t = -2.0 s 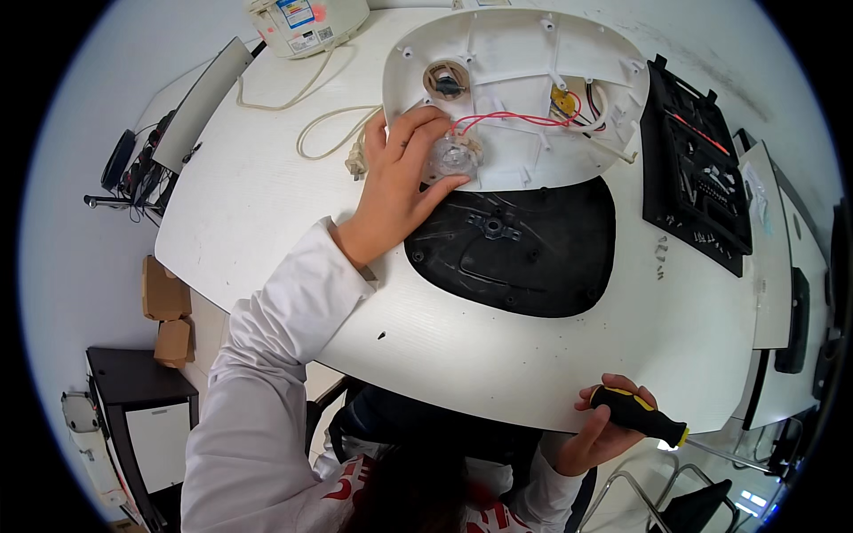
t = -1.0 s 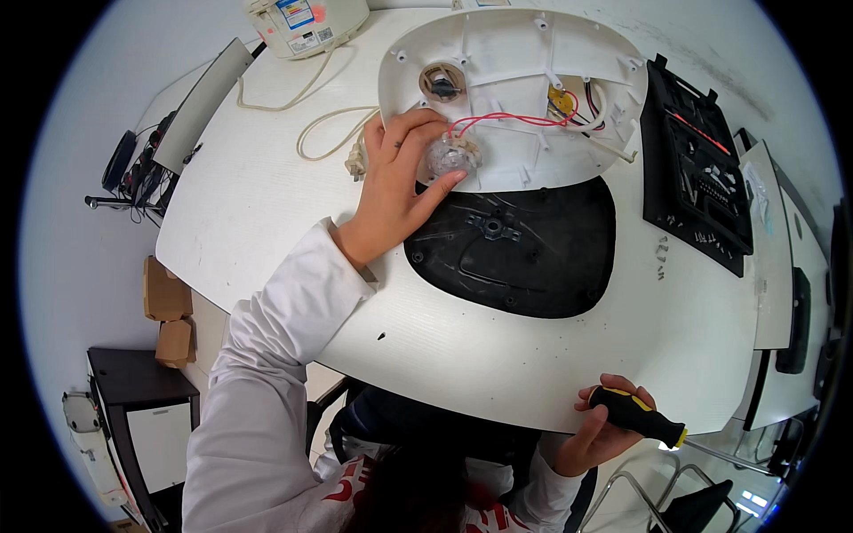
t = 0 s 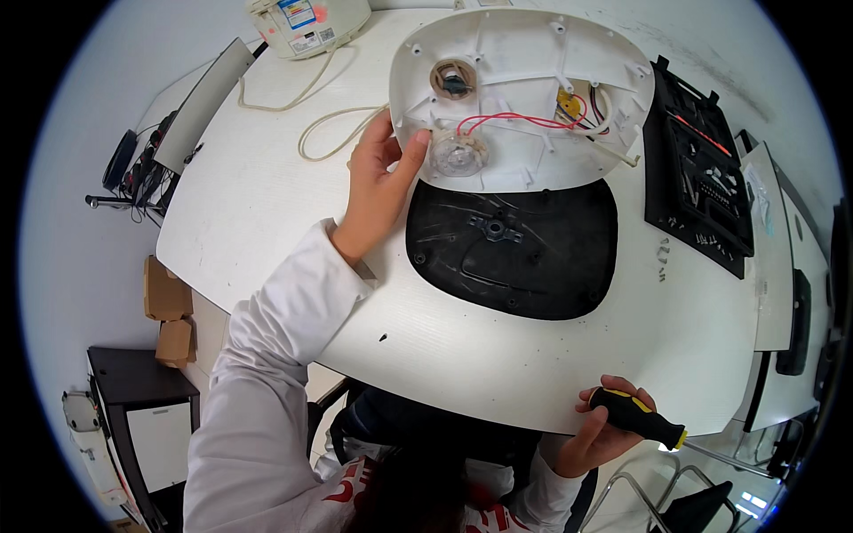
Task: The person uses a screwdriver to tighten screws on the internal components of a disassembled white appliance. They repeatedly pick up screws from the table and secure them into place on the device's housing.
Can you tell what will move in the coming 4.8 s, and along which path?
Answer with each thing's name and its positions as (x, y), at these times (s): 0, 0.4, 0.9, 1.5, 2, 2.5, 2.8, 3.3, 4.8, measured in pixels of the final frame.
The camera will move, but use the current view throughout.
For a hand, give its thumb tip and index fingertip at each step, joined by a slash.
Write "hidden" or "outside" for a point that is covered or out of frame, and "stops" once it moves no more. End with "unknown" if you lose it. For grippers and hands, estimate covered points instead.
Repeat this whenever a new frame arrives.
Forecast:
black and yellow screwdriver: (660, 428) (659, 428) (659, 428) (658, 430) (655, 415) (655, 406) stops
left hand: (431, 137)/(419, 109) (429, 137)/(426, 114) (430, 136)/(424, 109) (429, 137)/(425, 110) (444, 121)/(399, 93) (476, 101)/(437, 83) (470, 100)/(437, 84) (464, 98)/(434, 86) (482, 248)/(503, 226)

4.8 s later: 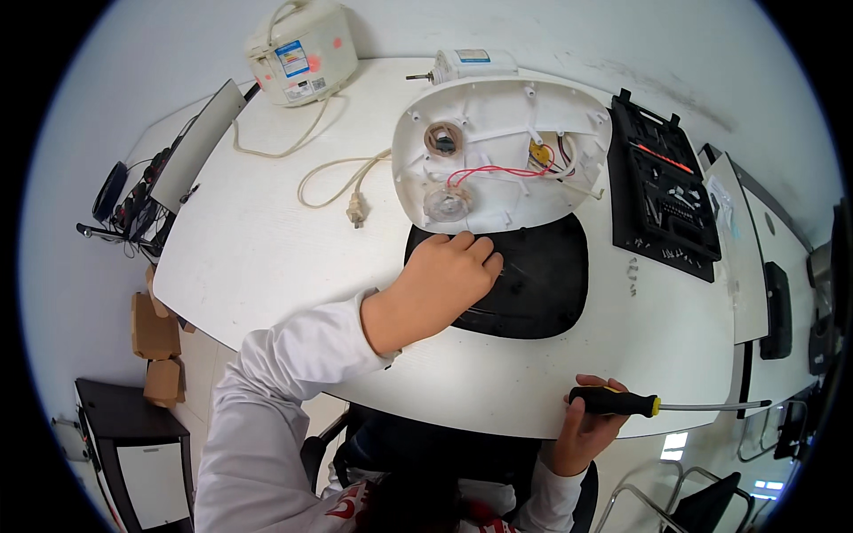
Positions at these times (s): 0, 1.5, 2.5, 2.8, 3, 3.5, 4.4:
black and yellow screwdriver: (640, 405) (637, 408) (638, 408) (638, 408) (651, 412) (547, 165) (514, 161)
small dark gray switch bracket: hidden (444, 147) (448, 135) (448, 136) (459, 135) (461, 136) (455, 144)
left hand: (471, 283)/(487, 263) (446, 152)/(441, 137) (463, 149)/(425, 90) (464, 149)/(444, 120) (466, 149)/(449, 122) (471, 145)/(455, 122) (449, 165)/(454, 132)
right hand: (575, 399)/(611, 381) (568, 400)/(605, 382) (569, 401)/(606, 383) (571, 401)/(610, 383) (589, 401)/(623, 385) (503, 141)/(515, 120) (479, 131)/(482, 128)

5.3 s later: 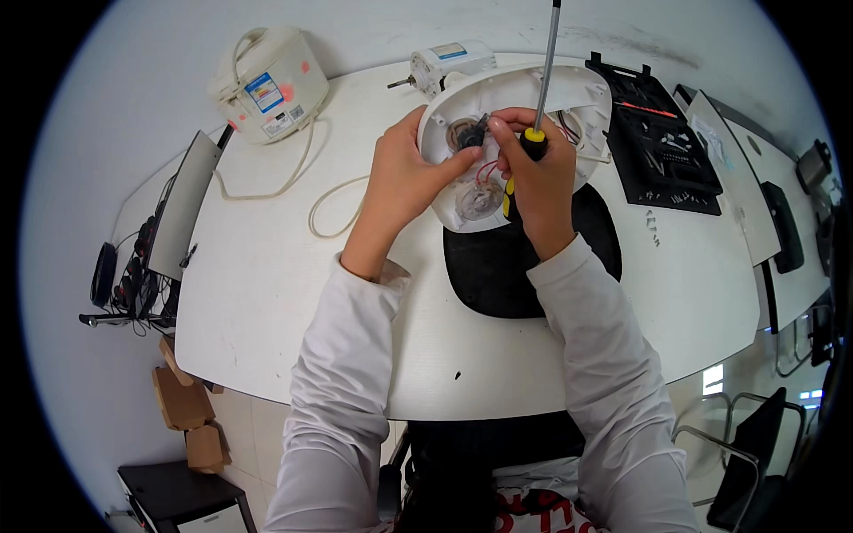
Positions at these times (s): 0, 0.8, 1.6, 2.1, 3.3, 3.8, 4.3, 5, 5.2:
black and yellow screwdriver: (532, 145) (579, 149) (670, 331) (667, 322) (628, 345) stops
small silver screw: hidden hidden hidden hidden (567, 150) (498, 122) (498, 121) (486, 123) (494, 124)
left hand: (479, 153)/(457, 124) (476, 134)/(449, 122) (472, 137)/(448, 120) (478, 138)/(452, 117) (487, 138)/(463, 115) stops
right hand: (493, 122)/(496, 120) (519, 125)/(517, 127) (663, 337)/(673, 320) (663, 326)/(668, 301) (579, 158)/(578, 144) (505, 128)/(508, 115) (506, 127)/(507, 114) (495, 127)/(502, 116) (502, 129)/(502, 114)

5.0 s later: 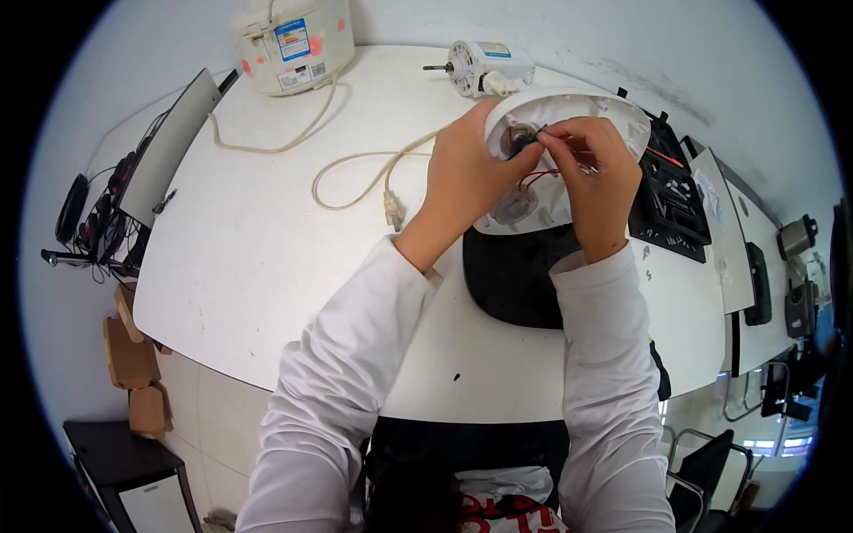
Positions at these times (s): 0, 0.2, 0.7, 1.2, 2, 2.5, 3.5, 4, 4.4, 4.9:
small silver screw: hidden hidden hidden hidden hidden hidden hidden (650, 233) (561, 206) (517, 163)
left hand: (539, 148)/(518, 116) (537, 149)/(516, 116) (538, 149)/(519, 117) (537, 148)/(516, 116) (539, 150)/(518, 116) (539, 151)/(515, 117) (512, 166)/(514, 115) (505, 172)/(514, 119) stops
right hand: (547, 137)/(558, 129) (552, 141)/(558, 128) (547, 136)/(559, 131) (556, 142)/(557, 125) (551, 139)/(555, 126) (547, 141)/(554, 130) (643, 254)/(648, 249) (652, 232)/(658, 230) (574, 220)/(570, 199) (524, 176)/(524, 166)

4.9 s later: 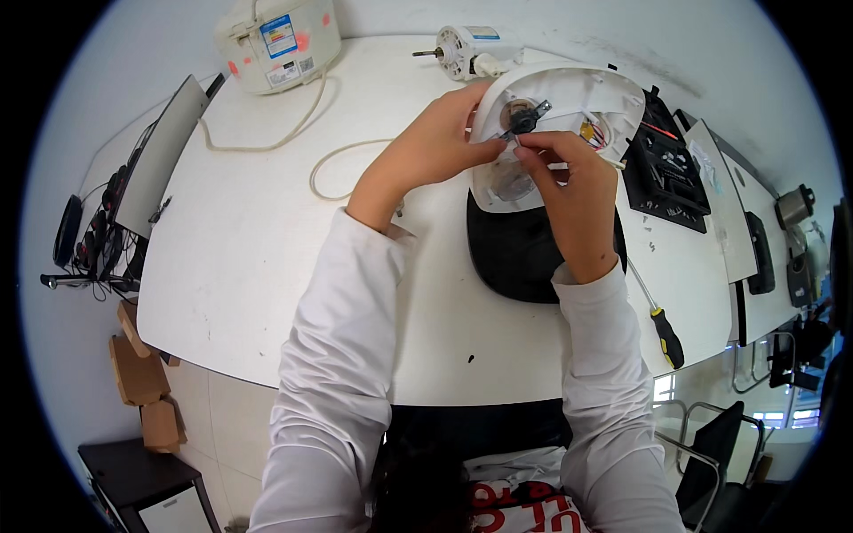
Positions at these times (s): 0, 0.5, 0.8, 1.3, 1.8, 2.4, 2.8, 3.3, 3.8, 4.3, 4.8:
small silver screw: (517, 140) (508, 142) (508, 138) (507, 140) (504, 139) (506, 140) (499, 139) (504, 140) (503, 141) (504, 141) hidden
left hand: (505, 148)/(510, 101) (501, 149)/(512, 98) (502, 149)/(514, 97) (500, 151)/(512, 99) (496, 150)/(510, 98) (493, 149)/(511, 97) (494, 149)/(512, 99) (488, 150)/(507, 100) (494, 151)/(509, 101) (491, 152)/(508, 102) (525, 133)/(510, 98)
right hand: (524, 152)/(524, 142) (512, 151)/(521, 150) (512, 146)/(519, 137) (513, 150)/(518, 142) (501, 148)/(518, 140) (510, 149)/(520, 141) (503, 148)/(515, 142) (509, 152)/(518, 142) (508, 152)/(517, 142) (514, 156)/(520, 140) (662, 336)/(677, 312)

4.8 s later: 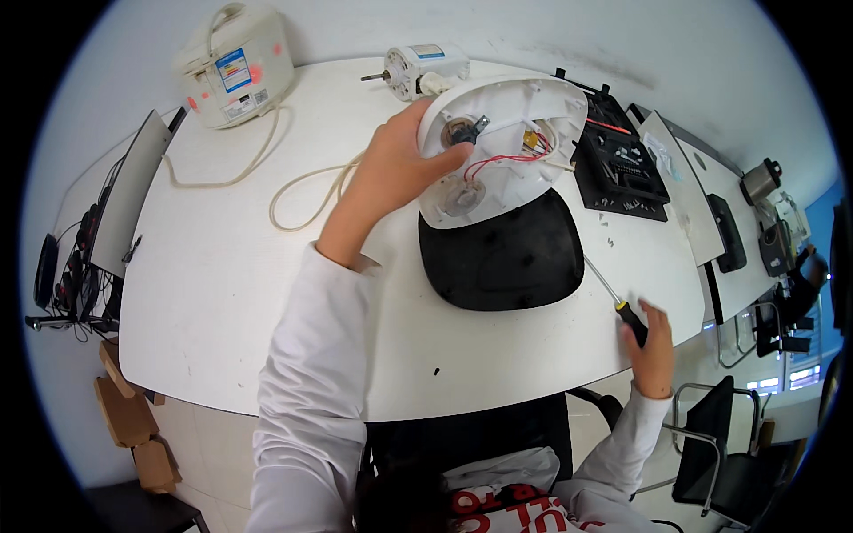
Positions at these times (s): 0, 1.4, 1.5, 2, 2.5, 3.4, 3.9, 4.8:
black and yellow screwdriver: (625, 312) (596, 246) (596, 246) (609, 229) (610, 215) (594, 229) (603, 214) (594, 195)
left hand: (466, 150)/(451, 117) (475, 137)/(452, 125) (473, 137)/(451, 123) (475, 134)/(451, 125) (481, 135)/(459, 121) stops
right hand: (631, 328)/(643, 303) (599, 285)/(620, 255) (598, 285)/(620, 255) (624, 282)/(637, 242) (634, 289)/(649, 242) (623, 307)/(629, 264) (640, 296)/(657, 241) (614, 278)/(656, 216)

